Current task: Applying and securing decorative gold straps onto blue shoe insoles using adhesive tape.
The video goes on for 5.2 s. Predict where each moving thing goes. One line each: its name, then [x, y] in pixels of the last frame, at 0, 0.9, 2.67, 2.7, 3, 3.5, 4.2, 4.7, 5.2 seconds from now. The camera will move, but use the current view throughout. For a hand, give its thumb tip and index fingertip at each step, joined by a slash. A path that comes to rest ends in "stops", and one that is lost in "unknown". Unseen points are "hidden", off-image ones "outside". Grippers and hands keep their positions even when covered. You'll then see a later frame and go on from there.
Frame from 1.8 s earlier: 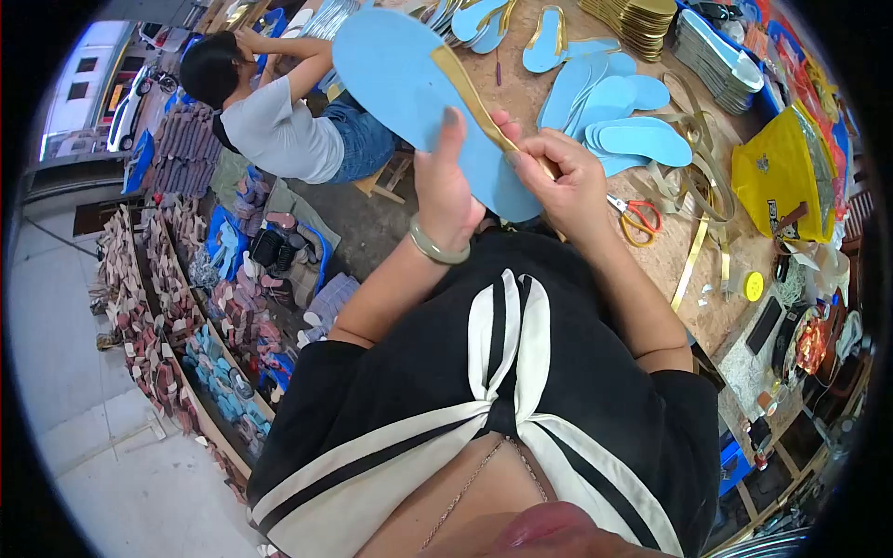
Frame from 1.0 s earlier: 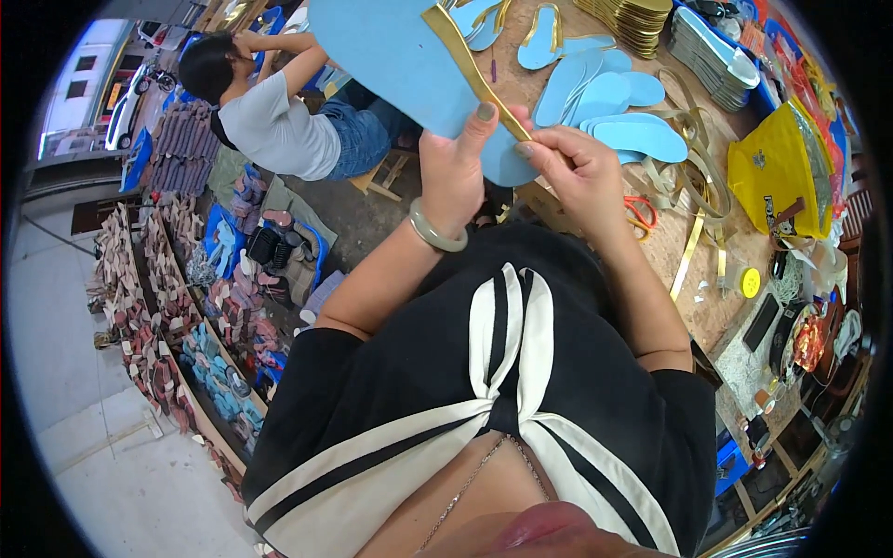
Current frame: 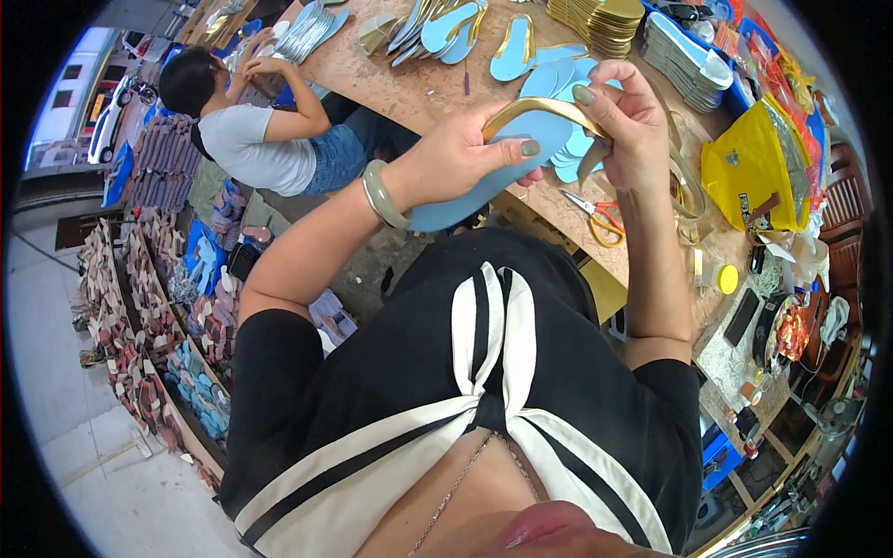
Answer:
blue insole with reddish-brown underside: [495, 167] [465, 124] [472, 130] [475, 129] [486, 126] [459, 124] [447, 141] [444, 138] [438, 136]
gold trim strip: [547, 106] [449, 25] [485, 40] [484, 39] [461, 26] [415, 24] [389, 43] [391, 37] [366, 45]
left hand: [538, 154]/[547, 133] [428, 41]/[464, 33] [483, 83]/[491, 88] [484, 83]/[491, 89] [460, 58]/[480, 60] [411, 56]/[435, 54] [431, 80]/[432, 62] [453, 107]/[460, 86] [454, 109]/[475, 103]
right hand: [585, 94]/[592, 78] [520, 108]/[516, 95] [546, 68]/[532, 58] [547, 66]/[534, 57] [525, 73]/[518, 62] [496, 101]/[491, 88] [502, 123]/[494, 116] [486, 137]/[480, 134] [545, 119]/[530, 111]

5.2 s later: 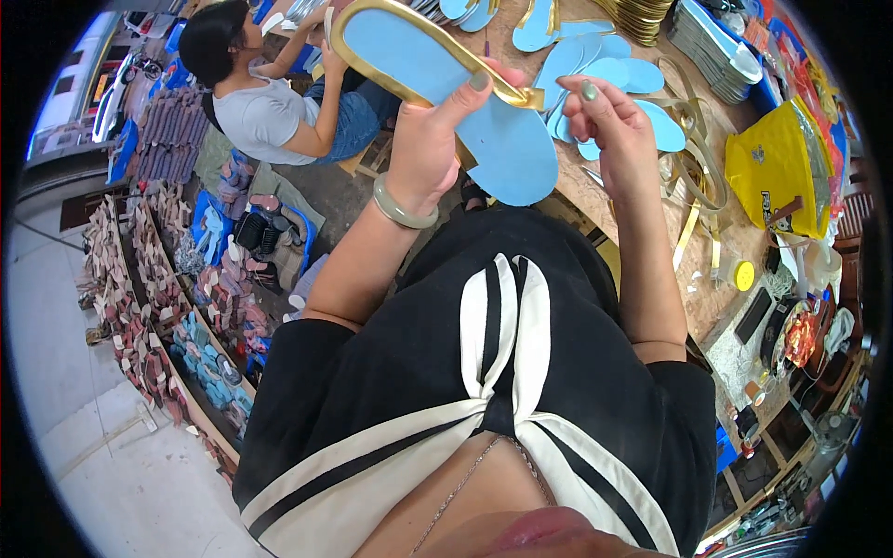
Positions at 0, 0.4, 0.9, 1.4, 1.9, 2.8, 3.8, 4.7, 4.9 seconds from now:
blue insole with reddish-brown underside: [463, 106] [507, 140] [541, 120] [551, 128] [563, 130] [511, 146] [516, 92] [537, 140] [533, 144]
gold trim strip: [384, 6] [468, 241] [536, 250] [546, 267] [559, 268] [466, 224] [541, 41] [558, 33] [556, 36]
left hand: [482, 78]/[505, 73] [480, 88]/[522, 101] [533, 94]/[568, 87] [551, 136]/[564, 91] [563, 153]/[571, 100] [483, 62]/[558, 103] [515, 52]/[541, 58] [543, 111]/[550, 127] [537, 108]/[551, 127]
right hand: [578, 96]/[562, 86] [582, 103]/[576, 89] [588, 122]/[604, 100] [622, 123]/[627, 120] [630, 126]/[624, 99] [601, 90]/[591, 71] [543, 92]/[528, 101] [563, 80]/[547, 93] [558, 126]/[536, 118]

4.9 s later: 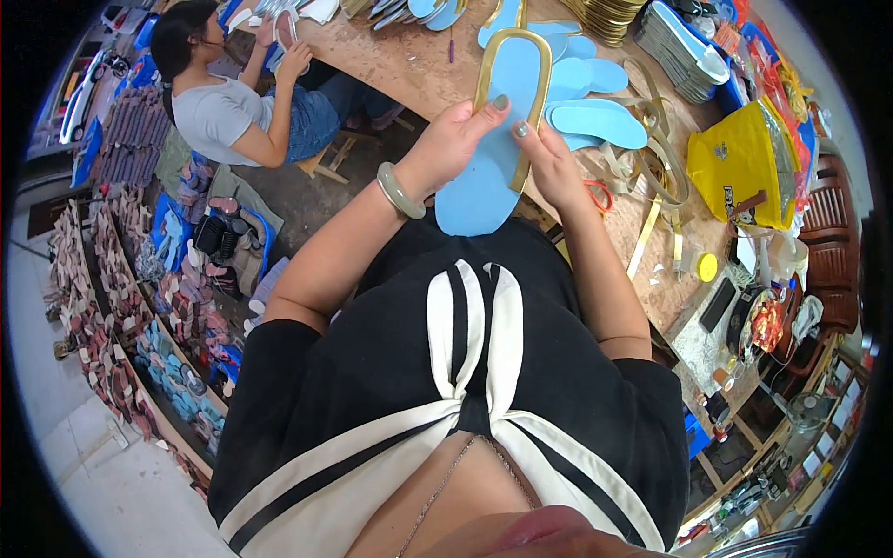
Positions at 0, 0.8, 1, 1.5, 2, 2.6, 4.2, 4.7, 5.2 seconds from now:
blue insole with reddish-brown underside: [495, 139] [525, 153] [531, 150] [526, 95] [499, 139] [462, 70] [494, 12] [480, 2] [478, 12]
gold trim strip: [525, 33] [566, 61] [576, 67] [588, 6] [479, 202] [477, 168] [451, 65] [437, 51] [460, 41]
left hand: [502, 104]/[514, 122] [514, 133]/[524, 153] [481, 158]/[498, 180] [445, 115]/[487, 138] [490, 123]/[516, 120] [447, 96]/[458, 85] outside outside outside
right hand: [522, 121]/[499, 114] [583, 71]/[533, 58] [605, 79]/[551, 61] [515, 128]/[503, 128] [529, 114]/[510, 90] [477, 144]/[468, 118] [464, 20]/[494, 28] [450, 13]/[477, 18] [454, 28]/[483, 19]

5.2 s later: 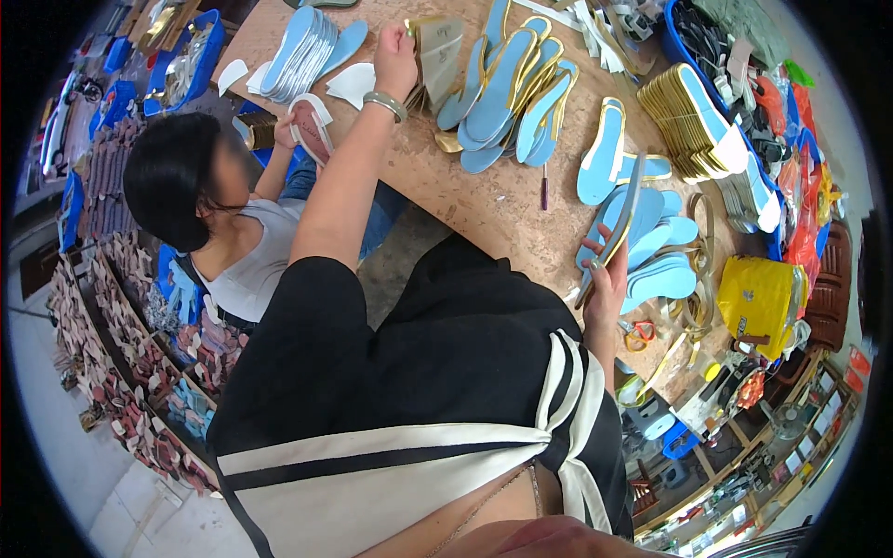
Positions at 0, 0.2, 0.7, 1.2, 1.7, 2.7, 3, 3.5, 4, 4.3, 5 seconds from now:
blue insole with reddish-brown underside: [618, 229] [621, 228] [612, 222] [599, 219] [601, 227] [585, 221] [580, 219] [579, 224] [610, 237] stops
gold trim strip: [597, 272] [597, 279] [598, 260] [594, 245] [596, 256] [582, 252] [577, 251] [576, 253] [601, 257] [615, 259] [615, 259]
bunch of gold toe pieces: [437, 53] [430, 24] [411, 38] [435, 33] [434, 49] [427, 56] stops
semicircular gold toe piece: hidden hidden hidden hidden hidden hidden hidden [420, 92] [455, 134] [562, 204] [494, 231]
left hand: [409, 35]/[407, 33] [405, 22]/[404, 19] [389, 37]/[387, 36] [422, 31]/[419, 24] [452, 77]/[451, 66] [411, 107]/[401, 94] [415, 91]/[415, 87] [417, 85]/[416, 81] [450, 130]/[444, 123] [535, 256]/[540, 247] [477, 227]/[484, 219]
right hand: [598, 263]/[615, 225] [598, 264]/[625, 229] [592, 255]/[618, 233] [582, 249]/[607, 231] [580, 261]/[607, 242] unknown

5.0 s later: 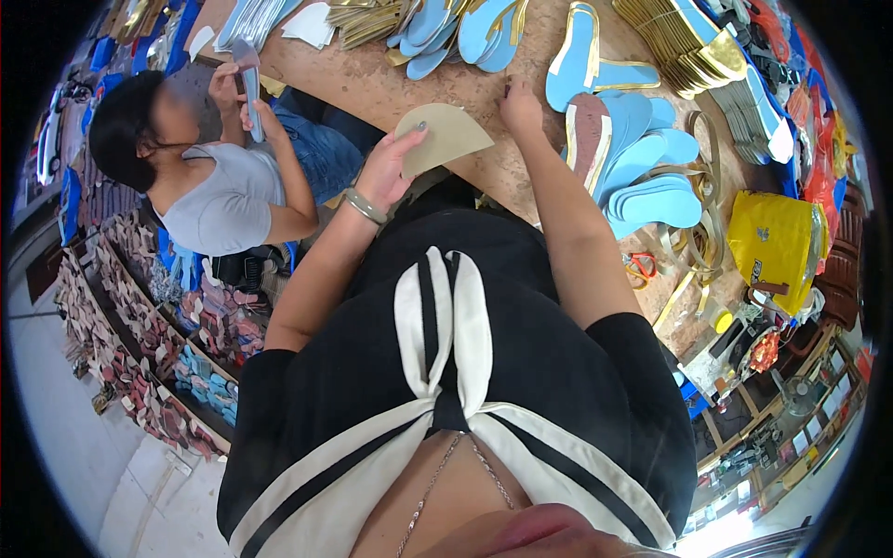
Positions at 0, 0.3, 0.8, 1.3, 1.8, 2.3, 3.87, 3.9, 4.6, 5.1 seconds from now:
semicircular gold toe piece: [442, 135] [462, 126] [571, 216] [589, 286] [561, 307] [532, 302] [432, 203] [424, 213] [436, 222] [488, 206]
small purple-handled pick tool: [507, 91] [518, 130] [579, 205] [605, 253] [578, 266] [534, 256] [498, 198] [499, 191] [461, 101] [461, 101]
clear backing film: hidden hidden hidden hidden hidden hidden [458, 208] [460, 210] [460, 88] [460, 88]
left hand: [420, 131]/[431, 125] [445, 121]/[452, 112] [563, 202]/[569, 198] [587, 253]/[598, 257] [552, 272]/[563, 274] [513, 269]/[530, 264] [421, 209]/[428, 210] [411, 206]/[418, 208] [417, 222]/[416, 214] [478, 198]/[484, 182]
right hand: [498, 94]/[513, 81] [520, 131]/[513, 128] [586, 233]/[582, 208] [605, 271]/[606, 256] [581, 280]/[580, 271] [553, 271]/[540, 263] [507, 219]/[492, 201] [508, 212]/[493, 191] [446, 150]/[441, 128] [507, 199]/[501, 193]

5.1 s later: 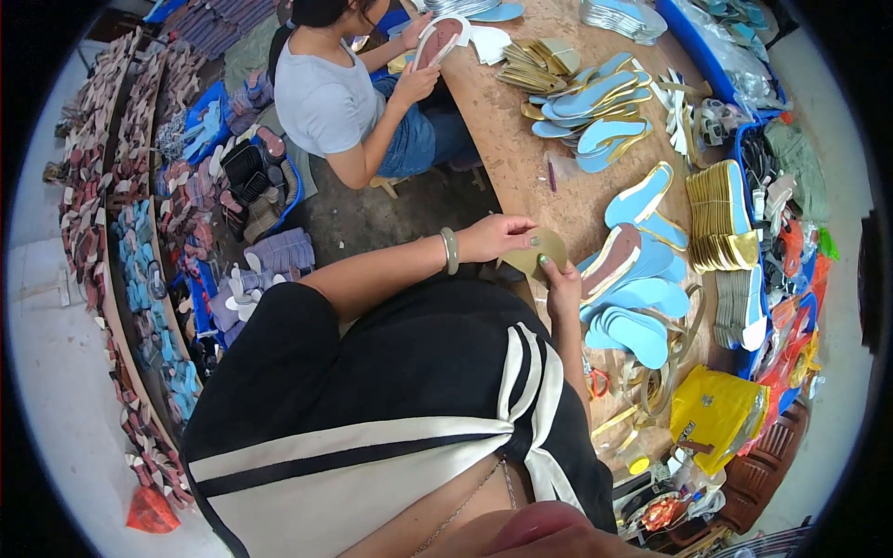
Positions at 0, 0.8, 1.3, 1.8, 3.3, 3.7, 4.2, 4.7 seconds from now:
semicircular gold toe piece: [534, 251] [563, 221] hidden hidden hidden hidden hidden hidden
silver-trimmed insole with white toe piece: [437, 45] [437, 45] [428, 38] [434, 32] [623, 370] [614, 380] [622, 373] [627, 366]
left hand: [531, 240]/[539, 234] [423, 115]/[417, 104] [411, 131]/[412, 118] [415, 117]/[417, 103] [617, 261]/[646, 289] [619, 265]/[649, 298] [614, 256]/[647, 285] [615, 251]/[648, 277]
right hand: [543, 259]/[540, 252] [501, 160]/[507, 153] [445, 57]/[453, 56] [456, 52]/[461, 46] [570, 361]/[637, 359] [559, 360]/[630, 358] [560, 357]/[629, 349] [560, 353]/[630, 345]

